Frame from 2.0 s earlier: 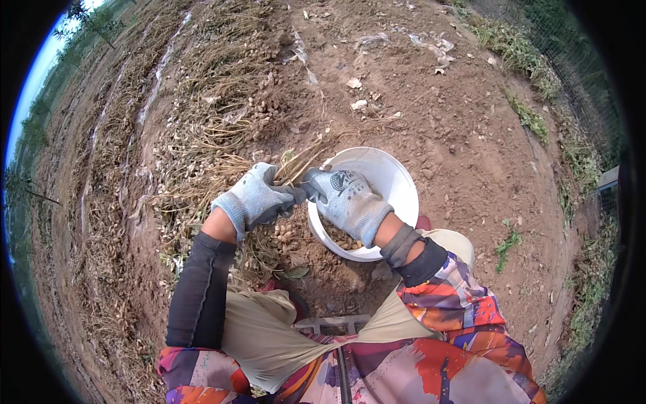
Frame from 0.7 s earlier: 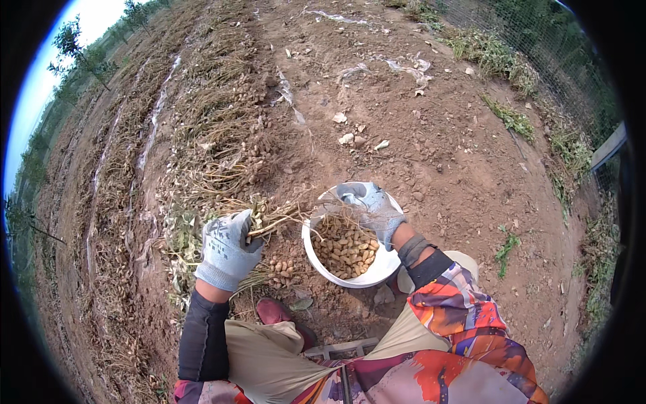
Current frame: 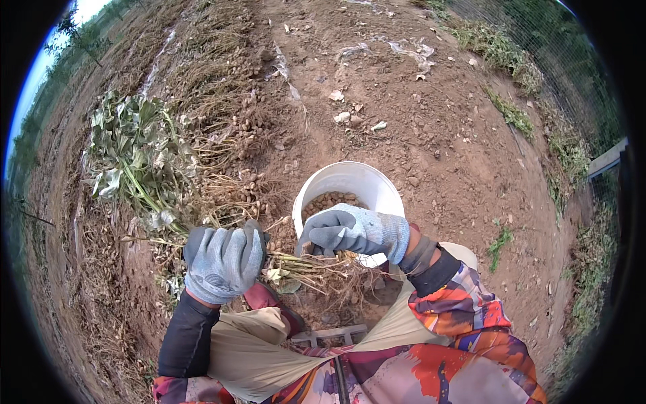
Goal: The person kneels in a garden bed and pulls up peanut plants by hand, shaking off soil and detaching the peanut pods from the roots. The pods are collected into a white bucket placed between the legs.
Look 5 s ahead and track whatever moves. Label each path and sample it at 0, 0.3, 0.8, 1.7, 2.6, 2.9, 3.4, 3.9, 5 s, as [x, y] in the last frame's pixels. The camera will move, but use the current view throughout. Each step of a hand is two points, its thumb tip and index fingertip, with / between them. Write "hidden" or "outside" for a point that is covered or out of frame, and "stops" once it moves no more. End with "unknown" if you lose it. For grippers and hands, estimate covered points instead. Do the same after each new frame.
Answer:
white plastic bucket: [348, 212] [348, 212] [341, 217] [335, 224] [343, 218] [343, 217] [347, 222] [340, 223] [346, 228]
peanut plant with pale broad leaves: [182, 220] [199, 221] [167, 227] hidden hidden hidden hidden hidden hidden
peanut plant with long green stems: hidden hidden hidden [235, 262] [235, 262] [235, 262] [235, 278] [211, 247] [217, 243]
left hand: [246, 244]/[252, 227] [265, 255]/[274, 232] [251, 248]/[254, 235] outside [250, 302]/[243, 288] [247, 267]/[247, 243] [251, 286]/[249, 264] [243, 250]/[231, 241] [231, 263]/[236, 251]
right hand: [309, 230]/[302, 247] [302, 222]/[296, 226] [331, 179]/[331, 174] [307, 249]/[300, 222] [310, 247]/[300, 227] [315, 256]/[305, 247] [322, 273]/[317, 266] [307, 262]/[302, 257] [297, 262]/[298, 255]

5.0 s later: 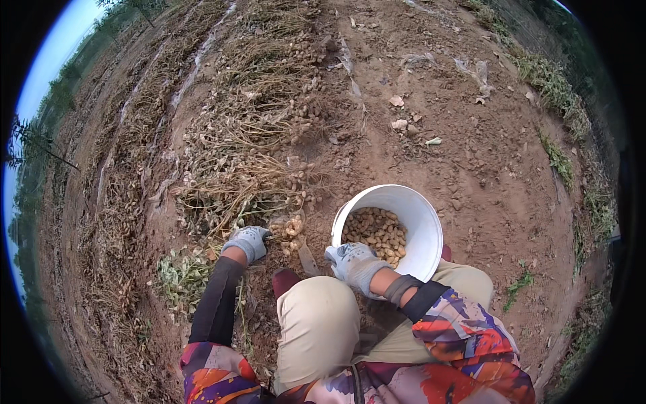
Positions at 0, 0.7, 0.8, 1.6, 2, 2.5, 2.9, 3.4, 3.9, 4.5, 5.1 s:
peanut plant with long green stems: [247, 224] [275, 133] [307, 127] [480, 110] [477, 89] [461, 85] [460, 87] [451, 98] [413, 112] [384, 151] [386, 137]
clump of wilted leafy vines: [185, 283] hidden hidden [235, 328] outside outside [214, 392] hidden hidden hidden hidden
left hand: [261, 249]/[268, 238] [303, 140]/[302, 129] [324, 166]/[345, 151] [254, 341]/[244, 327] outside [261, 378]/[247, 371] [296, 282]/[289, 268] [206, 106]/[196, 100] [372, 191]/[366, 153] [381, 245]/[396, 194] [364, 240]/[374, 209]
right hand: [331, 263]/[333, 255] [316, 228]/[304, 202] [323, 220]/[319, 202] [468, 129]/[455, 111] [485, 121]/[473, 108] [478, 126]/[463, 103] [471, 138]/[442, 107] [450, 143]/[426, 132] [417, 163]/[402, 142] [371, 188]/[368, 170] [376, 179]/[369, 175]

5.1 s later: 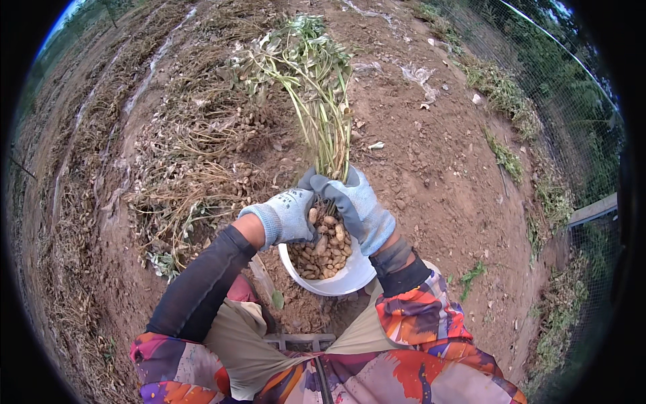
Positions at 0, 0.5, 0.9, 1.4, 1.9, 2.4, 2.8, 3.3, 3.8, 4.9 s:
peanut plant with long green stems: [328, 141] [347, 130] [331, 137] [343, 124] [356, 108] [342, 116] [336, 120] [337, 117] [368, 114] [346, 108]
left hand: [309, 238]/[317, 209] [321, 228]/[323, 207] [330, 234]/[325, 217] [330, 238]/[330, 203] [330, 233]/[329, 165] [326, 234]/[336, 181] [324, 240]/[340, 195] [322, 233]/[329, 210] [321, 227]/[326, 198] [331, 251]/[309, 246]
right hand: [315, 178]/[309, 175] [350, 151]/[338, 173] [338, 166]/[338, 181] [352, 153]/[350, 175] [367, 142]/[335, 158] [363, 150]/[326, 171] [363, 146]/[317, 164] [354, 142]/[313, 158] [383, 138]/[344, 142] [330, 151]/[331, 149]

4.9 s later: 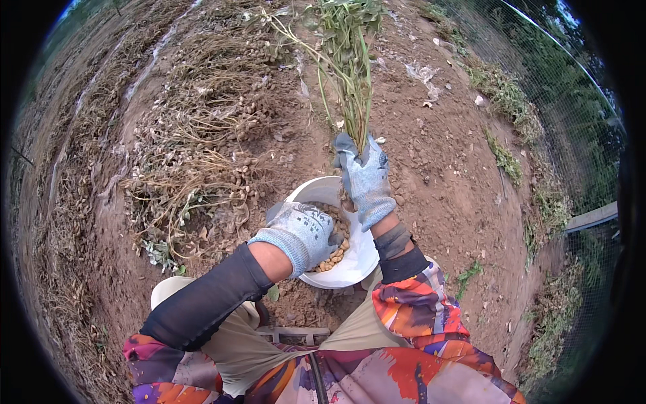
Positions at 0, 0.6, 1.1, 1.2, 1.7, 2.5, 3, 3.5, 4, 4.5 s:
peanut plant with long green stems: [355, 101] [397, 112] [403, 106] [409, 109] [400, 108] [376, 122] [411, 142] [368, 139] [396, 128] [365, 135]
left hand: [333, 242]/[312, 236] [321, 224]/[328, 162] [286, 135]/[336, 137] [302, 145]/[339, 132] [317, 155]/[346, 159] [337, 221]/[335, 215] [340, 221]/[326, 180] [323, 187]/[322, 176] [324, 221]/[303, 211] [329, 171]/[311, 171]
right hand: [338, 143]/[339, 141] [406, 130]/[365, 112] [399, 129]/[352, 107] [406, 131]/[355, 108] [398, 129]/[355, 108] [367, 138]/[343, 150] [396, 136]/[373, 136] [364, 144]/[336, 150] [375, 137]/[359, 141] [352, 143]/[334, 163]

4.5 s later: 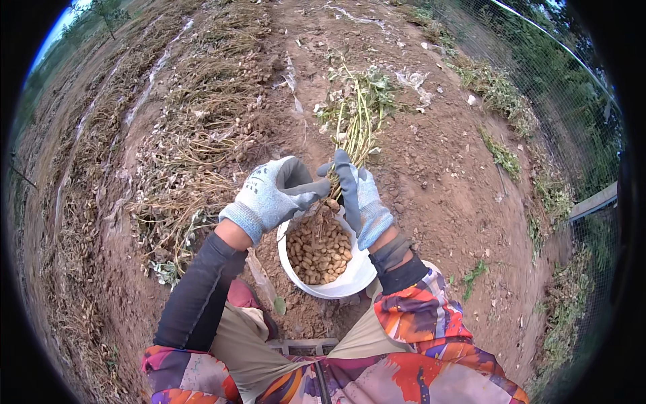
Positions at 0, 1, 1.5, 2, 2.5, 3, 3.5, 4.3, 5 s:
peanut plant with long green stems: [353, 146] [373, 146] [353, 149] [357, 142] [379, 159] [360, 168] [339, 170] [339, 161] [228, 137]
left hand: [320, 185]/[303, 186] [264, 173]/[264, 167] [324, 195]/[323, 189] [316, 201]/[315, 201] [277, 180]/[276, 166] [327, 206]/[326, 200] [311, 222]/[324, 199] [297, 165]/[307, 183] [231, 153]/[255, 147]
right hand: [341, 155]/[327, 176] [356, 146]/[344, 167] [337, 162]/[330, 172] [334, 167]/[337, 166] [379, 147]/[361, 144] [360, 154]/[339, 149] [351, 163]/[324, 166] [317, 190]/[322, 185] [298, 204]/[290, 208]

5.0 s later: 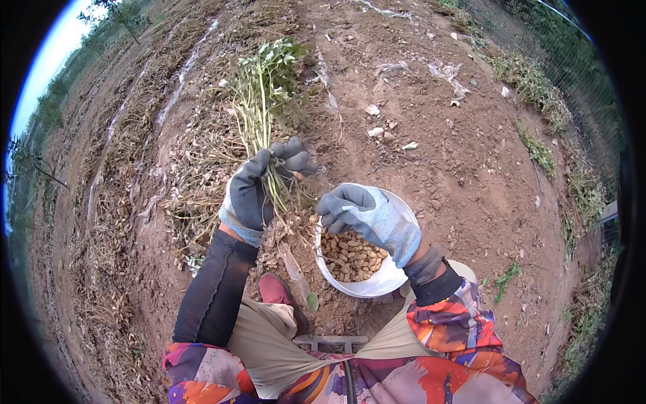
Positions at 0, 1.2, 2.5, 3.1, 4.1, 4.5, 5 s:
peanut plant with long green stems: [260, 136] [247, 126] [251, 131] [304, 142] [347, 155] [306, 142] [282, 125]
left hand: [265, 152]/[289, 146] [243, 141]/[261, 150] [254, 149]/[268, 151] [300, 174]/[323, 167] [331, 192]/[335, 181] [295, 179]/[304, 167] [275, 173]/[275, 179]
right hand: [334, 203]/[326, 206] [323, 227]/[329, 214] [318, 224]/[322, 222] [320, 210]/[325, 210] [340, 242]/[341, 235] [353, 243]/[357, 233] [316, 218]/[301, 201]

